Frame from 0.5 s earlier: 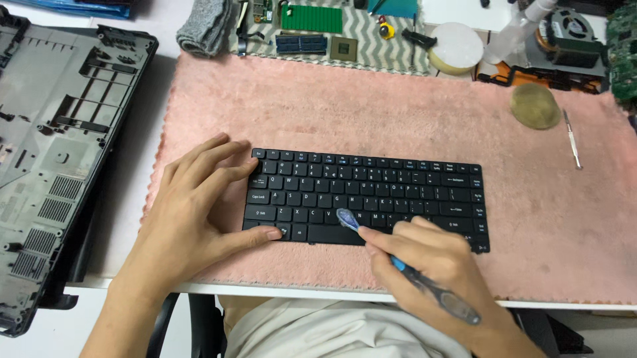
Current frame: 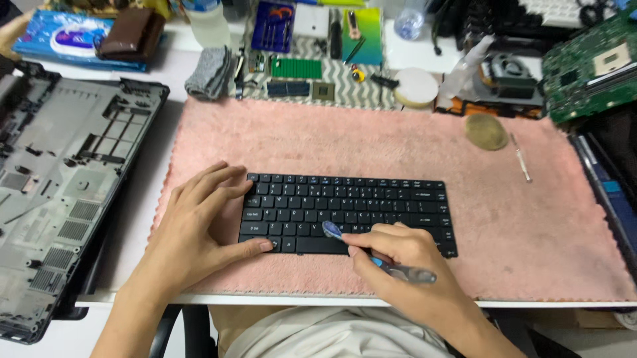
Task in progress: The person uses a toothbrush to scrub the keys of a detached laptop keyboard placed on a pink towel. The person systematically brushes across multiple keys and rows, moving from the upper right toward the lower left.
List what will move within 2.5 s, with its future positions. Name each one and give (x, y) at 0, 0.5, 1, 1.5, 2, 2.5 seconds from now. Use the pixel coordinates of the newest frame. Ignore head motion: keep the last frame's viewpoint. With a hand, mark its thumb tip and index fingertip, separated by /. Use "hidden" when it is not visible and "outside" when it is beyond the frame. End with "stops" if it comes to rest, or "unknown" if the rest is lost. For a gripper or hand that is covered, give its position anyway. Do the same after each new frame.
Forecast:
left hand: (267, 251)/(251, 187) (320, 259)/(320, 192) (322, 263)/(320, 194) stops
right hand: (354, 249)/(339, 242) (355, 253)/(350, 251) (360, 253)/(353, 257) (359, 250)/(355, 257) (356, 250)/(358, 259) (353, 251)/(352, 260)

